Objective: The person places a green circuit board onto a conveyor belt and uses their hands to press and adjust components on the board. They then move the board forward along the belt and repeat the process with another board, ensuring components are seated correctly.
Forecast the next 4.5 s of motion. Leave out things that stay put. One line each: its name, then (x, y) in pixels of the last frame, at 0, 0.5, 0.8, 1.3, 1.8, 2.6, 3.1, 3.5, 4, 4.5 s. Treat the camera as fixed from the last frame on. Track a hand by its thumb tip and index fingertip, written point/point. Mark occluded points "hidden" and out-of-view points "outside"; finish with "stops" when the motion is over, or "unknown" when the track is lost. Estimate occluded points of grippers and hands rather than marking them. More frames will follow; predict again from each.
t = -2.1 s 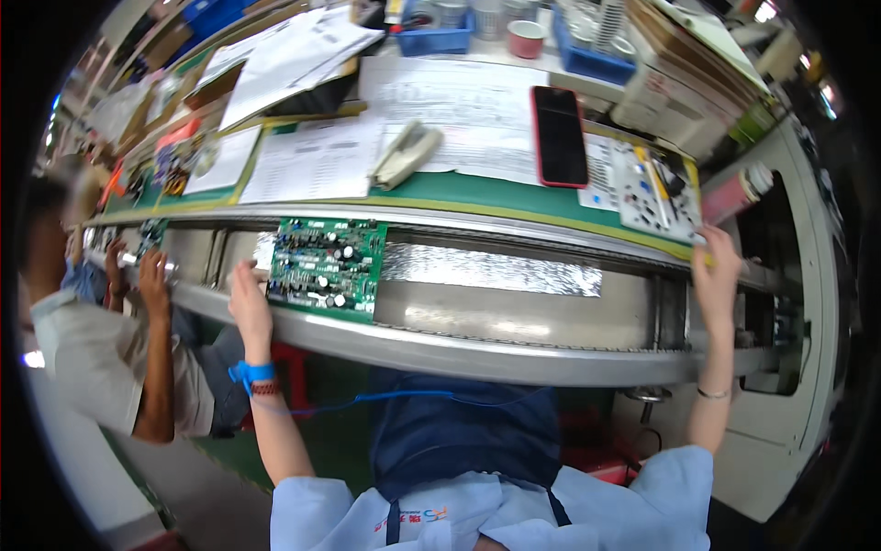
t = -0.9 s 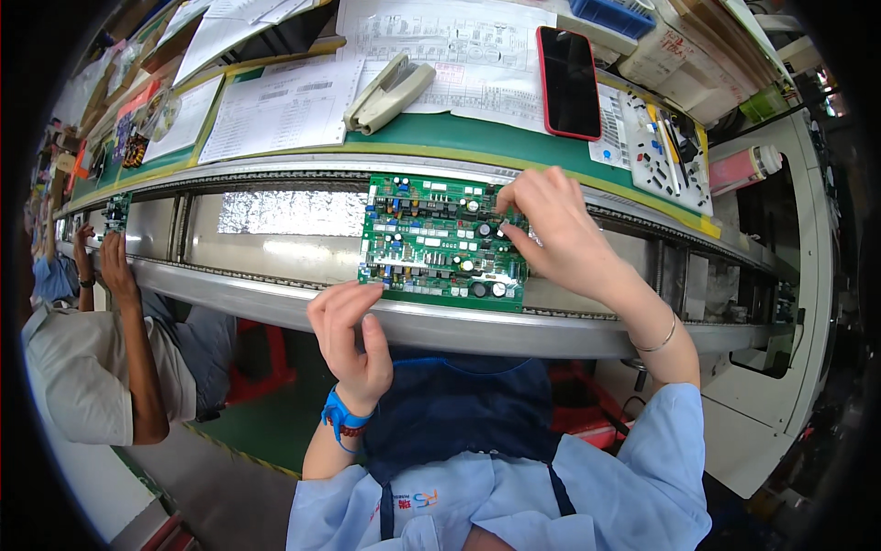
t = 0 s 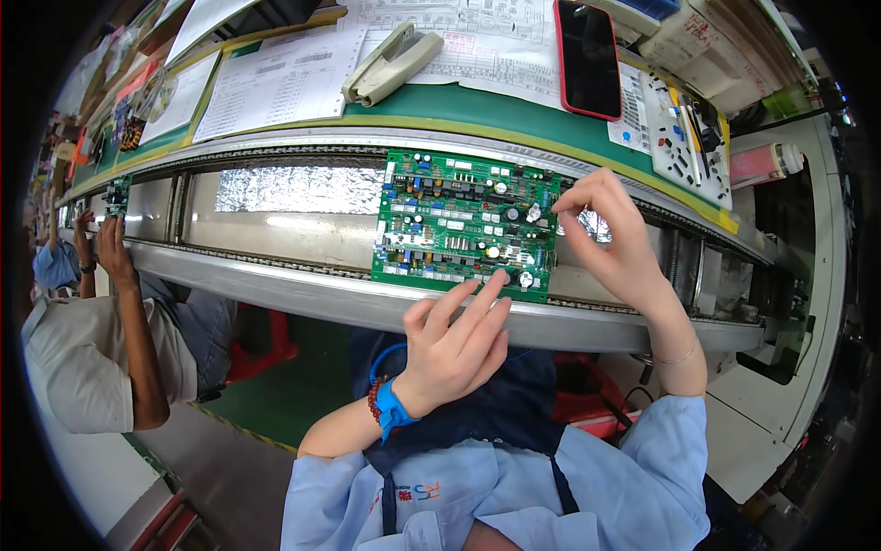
green circuit board: (465, 226) (477, 228) (480, 229) (486, 230) (492, 234) (506, 239) (520, 236) (526, 239) (537, 239) (545, 244)
left hand: (492, 330)/(504, 301) (505, 326)/(518, 289) (511, 329)/(523, 285) (519, 338)/(538, 305) (515, 348)/(537, 329) (505, 347)/(531, 336) (509, 347)/(531, 337) stops
right hand: (567, 225)/(562, 211) (585, 218)/(580, 208) (591, 225)/(587, 215) (572, 271)/(596, 275) (571, 277)/(602, 280) (592, 219)/(608, 224) (608, 215)/(608, 204) (606, 228)/(602, 217) (615, 223)/(608, 204) (644, 202)/(639, 194)

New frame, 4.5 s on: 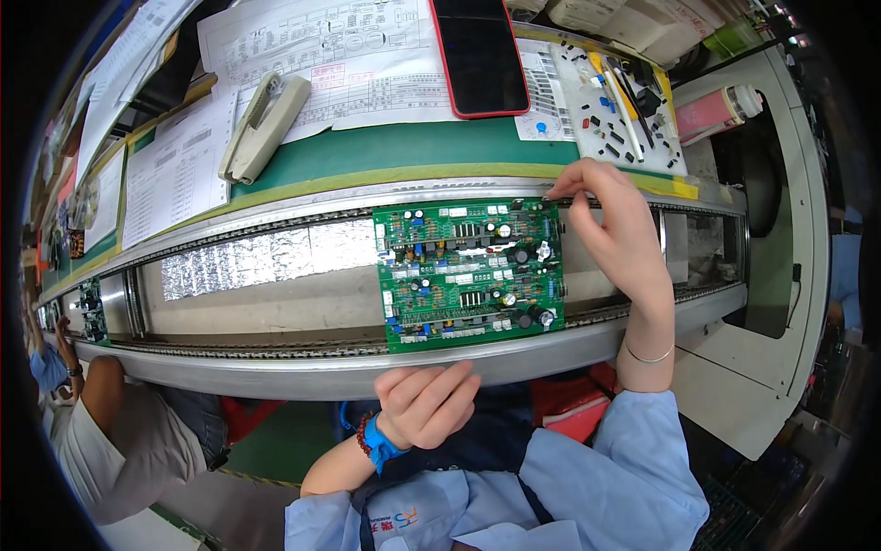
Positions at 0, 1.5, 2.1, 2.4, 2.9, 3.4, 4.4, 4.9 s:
left hand: (460, 389)/(473, 378) (462, 387)/(478, 378) (340, 268)/(350, 256) (347, 219)/(348, 209) (364, 233)/(356, 229) (389, 251)/(380, 250) (391, 263)/(393, 253) (365, 238)/(365, 231)
right hand: (578, 199)/(570, 190) (569, 221)/(564, 222) (578, 223)/(574, 224) (581, 224)/(577, 223) (582, 223)/(580, 223) (581, 221)/(578, 222) (582, 224)/(578, 223) (585, 228)/(582, 226)

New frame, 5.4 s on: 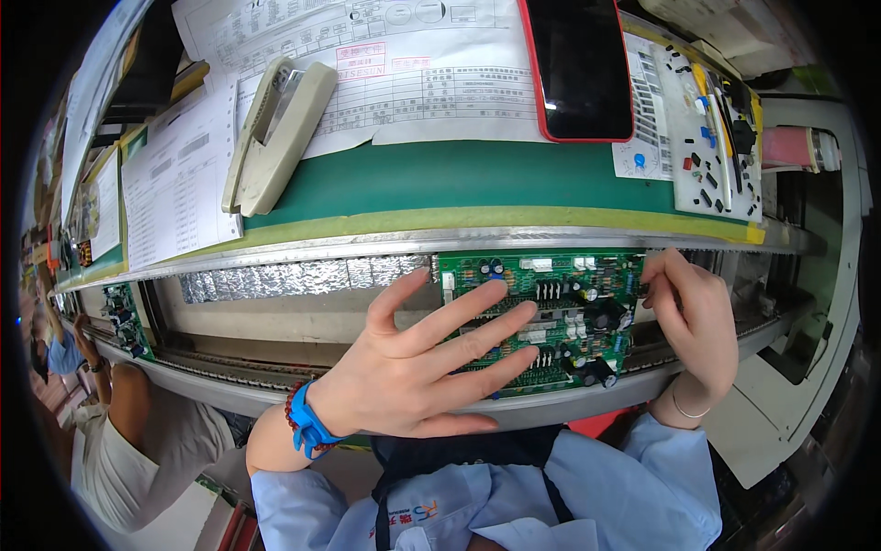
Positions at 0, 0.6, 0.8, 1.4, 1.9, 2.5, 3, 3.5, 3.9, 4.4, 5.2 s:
green circuit board: (540, 321) (545, 319) (539, 319) (539, 315) (540, 314) (540, 312) (541, 311) (547, 304) stops
left hand: (500, 425)/(517, 352) (490, 392)/(506, 331) (486, 392)/(499, 326) (359, 301)/(362, 229) (330, 255)/(349, 208) (316, 239)/(332, 199) stops
right hand: (659, 284)/(656, 276) (656, 285)/(657, 278) (654, 284)/(655, 279) (653, 279)/(655, 275) (657, 272)/(657, 268) (657, 271)/(656, 268) (658, 270)/(657, 268) (661, 268)/(662, 264) stops

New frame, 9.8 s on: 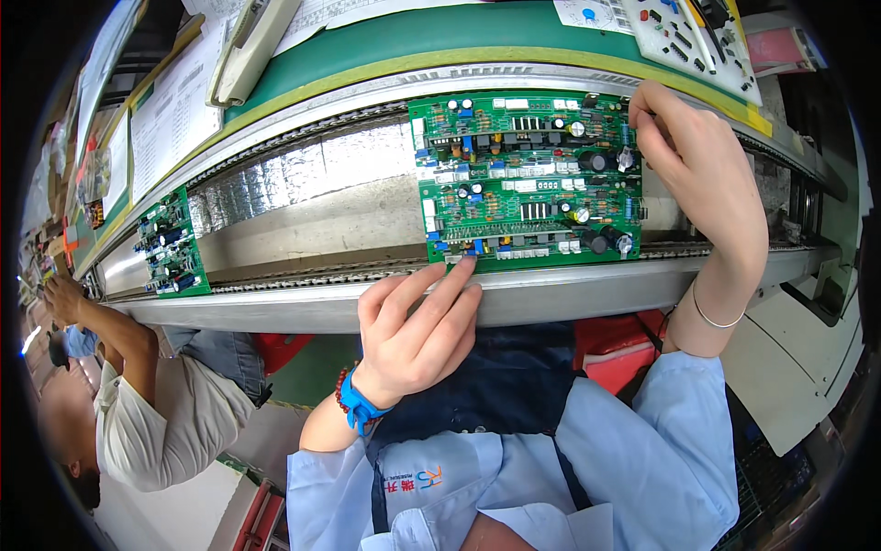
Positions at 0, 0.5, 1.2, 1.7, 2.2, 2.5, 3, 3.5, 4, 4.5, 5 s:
green circuit board: (526, 179) (525, 179) (547, 178) (561, 180) (570, 178) (578, 178) (590, 177) (603, 179) (618, 185) (641, 191) (589, 163)
left hand: (453, 310)/(473, 291) (454, 306)/(477, 282) (472, 279)/(491, 251) (484, 274)/(509, 250) (498, 275)/(527, 249) (499, 280)/(529, 253) (478, 278)/(507, 260) (474, 284)/(508, 273) (475, 290)/(511, 280) (425, 345)/(413, 314) (360, 305)/(352, 281)
right hand: (645, 120)/(649, 116) (647, 119)/(649, 113) (617, 264)/(602, 251) (626, 266)/(614, 250) (661, 252)/(648, 221) (669, 251)/(655, 215) (688, 271)/(680, 268) (695, 254)/(687, 239) (706, 277)/(701, 275) (426, 317)/(418, 284) (400, 228)/(399, 193)

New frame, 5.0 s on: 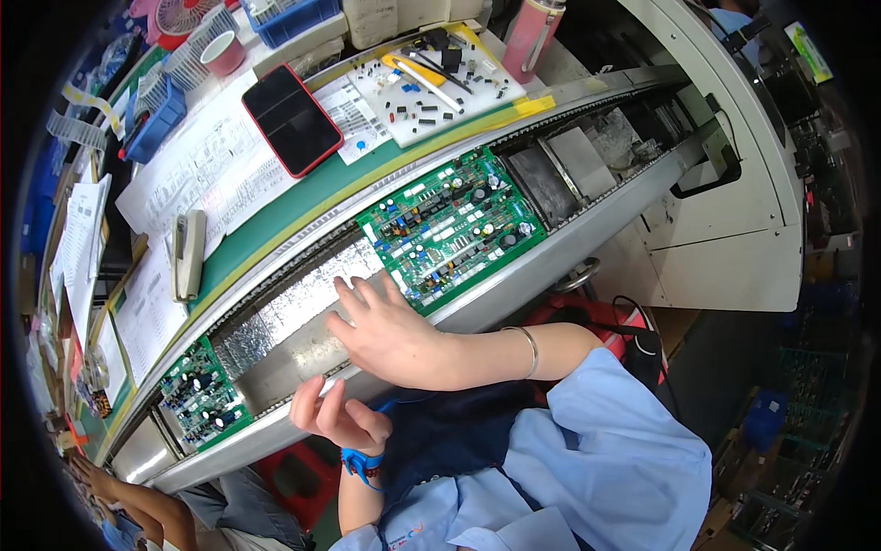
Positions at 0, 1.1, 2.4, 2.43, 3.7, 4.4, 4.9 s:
green circuit board: (453, 229) (578, 151) (653, 112) (654, 111) hidden hidden hidden
green circuit board: (204, 395) (204, 395) (187, 395) (188, 397) (250, 356) (250, 356) (260, 346)
left hand: (349, 400)/(334, 381) (334, 396)/(319, 374) (259, 429)/(243, 414) (251, 431)/(233, 416) (229, 402)/(216, 383) (245, 425)/(235, 401) (347, 409)/(332, 388)
right hand: (355, 342)/(342, 316) (509, 187)/(518, 171) (606, 122)/(616, 108) (610, 121)/(620, 107) (333, 215)/(328, 209) (324, 278)/(306, 269) (364, 320)/(349, 313)

